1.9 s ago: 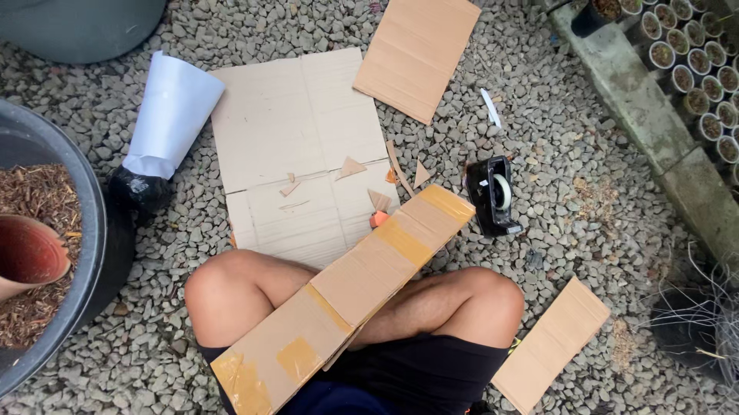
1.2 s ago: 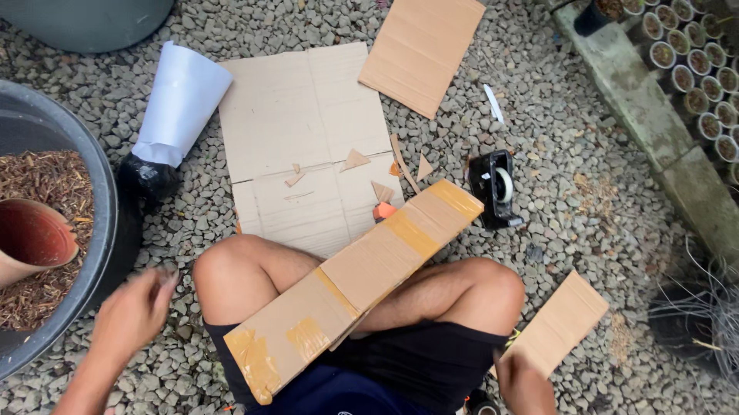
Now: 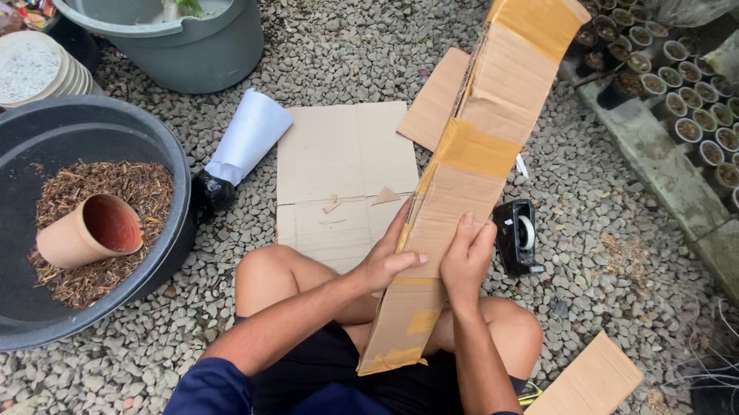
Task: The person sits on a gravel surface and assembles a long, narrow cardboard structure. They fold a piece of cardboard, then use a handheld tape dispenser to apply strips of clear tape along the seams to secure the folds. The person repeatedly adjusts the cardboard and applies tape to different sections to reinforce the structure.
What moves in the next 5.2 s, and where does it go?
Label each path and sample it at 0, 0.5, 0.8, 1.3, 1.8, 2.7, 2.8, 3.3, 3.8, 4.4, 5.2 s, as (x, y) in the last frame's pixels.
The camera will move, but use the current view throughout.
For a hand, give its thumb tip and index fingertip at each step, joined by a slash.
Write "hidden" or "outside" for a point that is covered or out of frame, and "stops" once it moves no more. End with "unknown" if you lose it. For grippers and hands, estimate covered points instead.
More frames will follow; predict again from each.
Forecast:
long taped cardboard structure: (450, 207) (438, 217) (424, 219) (421, 231) (430, 222) (379, 179) (381, 182) (369, 200) (373, 215) (379, 218) (367, 213)
short cardboard strip with green print: (587, 383) (587, 383) (587, 383) (587, 383) (587, 383) (587, 383) (587, 383) (587, 383) (587, 383) (599, 414) outside
left hand: (422, 260)/(413, 197) (399, 234)/(410, 202) (406, 277)/(404, 216) (391, 261)/(398, 216) (397, 277)/(396, 227) (345, 220)/(368, 220) (342, 227)/(368, 225) (349, 273)/(359, 251) (351, 288)/(366, 278) (341, 266)/(365, 258) (353, 282)/(361, 255)
right hand: (469, 220)/(467, 220) (444, 242)/(453, 224) (431, 252)/(447, 233) (426, 261)/(442, 236) (436, 242)/(442, 226) (410, 276)/(413, 278) (409, 276)/(414, 276) (387, 269)/(389, 253) (397, 292)/(409, 263) outside outside

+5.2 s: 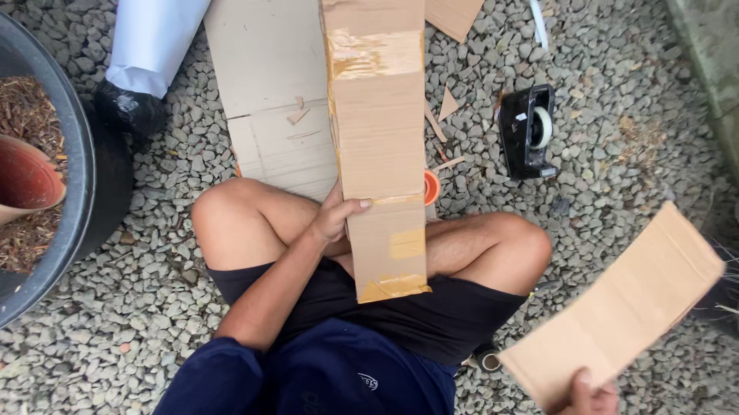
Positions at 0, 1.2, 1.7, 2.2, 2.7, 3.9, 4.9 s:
long taped cardboard structure: (379, 121) (401, 111) (400, 113) (417, 118) (409, 112) (428, 32) (412, 30)
short cardboard strip with green print: (614, 309) (452, 323) (446, 280) (430, 275) (425, 269) (445, 172) (431, 208)
left hand: (364, 203)/(367, 166) (373, 196)/(379, 168) (376, 196)/(383, 170) (372, 235)/(388, 178) (377, 221)/(386, 178) (378, 44)/(393, 31) (360, 79)/(417, 77)
right hand: (581, 367)/(587, 360) (503, 352)/(495, 328) (481, 295)/(477, 275) (461, 268)/(470, 239) (461, 266)/(472, 239) (483, 136)/(491, 110) (429, 314)/(437, 243)

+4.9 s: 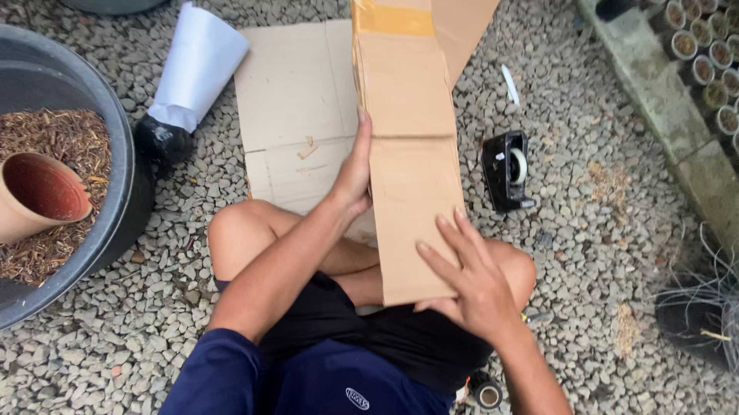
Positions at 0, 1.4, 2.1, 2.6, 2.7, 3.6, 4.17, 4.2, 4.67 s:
long taped cardboard structure: (402, 81) (396, 169) (404, 151) (389, 141) (387, 142) (384, 119) (378, 125) (377, 125) (355, 122)
short cardboard strip with green print: (416, 202) (426, 243) (420, 253) (429, 270) (487, 343) (423, 177) (419, 171) (419, 171) (408, 177)
left hand: (361, 113)/(406, 118) (402, 211)/(376, 181) (402, 219)/(375, 181) (377, 199)/(366, 174) (375, 200)/(362, 170) (400, 198)/(383, 163) (391, 170)/(380, 146) (391, 170)/(380, 146) (379, 173)/(378, 151)
right hand: (415, 313)/(422, 247) (416, 270)/(431, 222) (407, 271)/(432, 220) (475, 368)/(463, 291) (523, 373)/(470, 298) (398, 240)/(426, 182) (399, 223)/(429, 171) (399, 223)/(429, 171) (397, 301)/(417, 245)

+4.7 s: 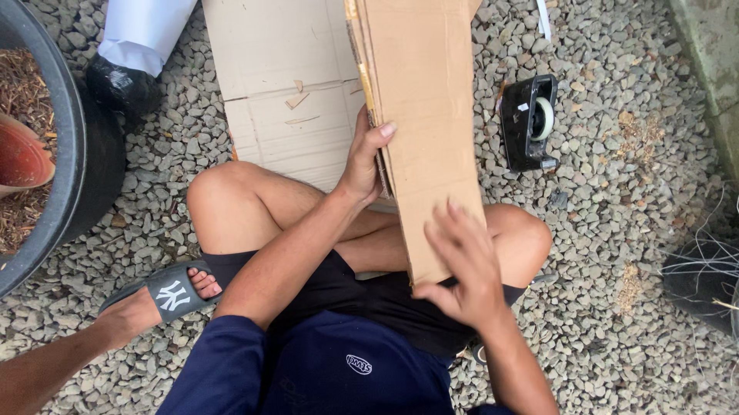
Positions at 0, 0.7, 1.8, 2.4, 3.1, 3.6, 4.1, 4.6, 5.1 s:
long taped cardboard structure: (363, 58) (377, 81) (400, 52) (459, 57) (466, 86) (483, 101) (460, 98) (467, 105) (412, 96)
short cardboard strip with green print: (427, 133) (424, 139) (438, 162) (438, 209) (430, 225) (436, 231) (425, 230) (427, 233) (401, 232)
left hand: (392, 128)/(390, 95) (400, 109)/(389, 115) (400, 125)/(406, 120) (398, 234)/(399, 158) (398, 250)/(395, 167) (407, 249)/(404, 173) (405, 202)/(402, 162) (414, 214)/(396, 159) (385, 204)/(392, 171)
right hand: (411, 277)/(436, 217) (423, 284)/(446, 236) (418, 298)/(421, 261) (420, 243)/(479, 189) (402, 258)/(470, 205) (472, 187)/(481, 158) (452, 183)/(464, 154) (459, 188)/(465, 159) (428, 188)/(440, 154)

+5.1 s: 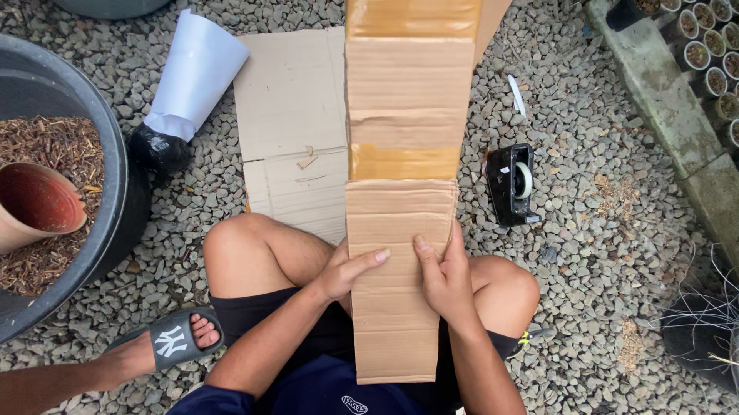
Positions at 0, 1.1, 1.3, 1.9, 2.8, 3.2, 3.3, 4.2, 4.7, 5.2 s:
long taped cardboard structure: (404, 165) (422, 156) (417, 151) (410, 184) (434, 193) (436, 172) (439, 171) (427, 190) (477, 192) (458, 157)
short cardboard strip with green print: (397, 280) (421, 263) (422, 251) (443, 216) (364, 215) (350, 211) (352, 211) (350, 262) (366, 277) (391, 271)
left hand: (383, 254)/(390, 227) (409, 233)/(384, 186) (408, 210)/(391, 173) (441, 150)/(411, 134) (337, 173)/(375, 157) (328, 179)/(369, 144) (329, 179)/(369, 146) (332, 224)/(387, 190) (354, 237)/(418, 203) (364, 253)/(383, 228)
right hand: (419, 239)/(429, 211) (447, 212)/(441, 194) (452, 200)/(445, 182) (465, 155)/(449, 144) (388, 345)/(424, 284) (398, 321)/(424, 279) (398, 320)/(424, 279) (389, 359)/(436, 286) (384, 342)/(408, 298) (425, 265)/(430, 233)

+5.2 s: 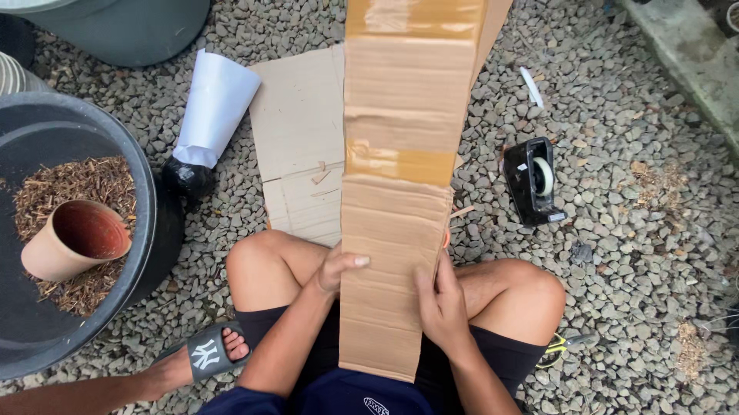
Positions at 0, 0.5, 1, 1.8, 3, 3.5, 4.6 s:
long taped cardboard structure: (401, 164) (379, 160) (373, 178) (404, 180) stops
short cardboard strip with green print: (389, 277) (389, 272) (374, 285) (421, 217) (453, 214) (466, 196) (408, 164)
yellow-handled scissors: (562, 345) (562, 345) (562, 345) (565, 347) (618, 317) (553, 237) (476, 344)
left hand: (362, 259)/(386, 232) (367, 246)/(376, 220) (357, 246)/(340, 221) (395, 197)/(388, 174) (415, 272)/(415, 275) (394, 243)/(401, 213) (391, 219)/(394, 197)
right hand: (420, 270)/(426, 237) (417, 239)/(411, 222) (393, 239)/(403, 223) (537, 356)/(548, 360) (582, 320)/(585, 306) (491, 249)/(515, 237) (450, 373)/(472, 330)

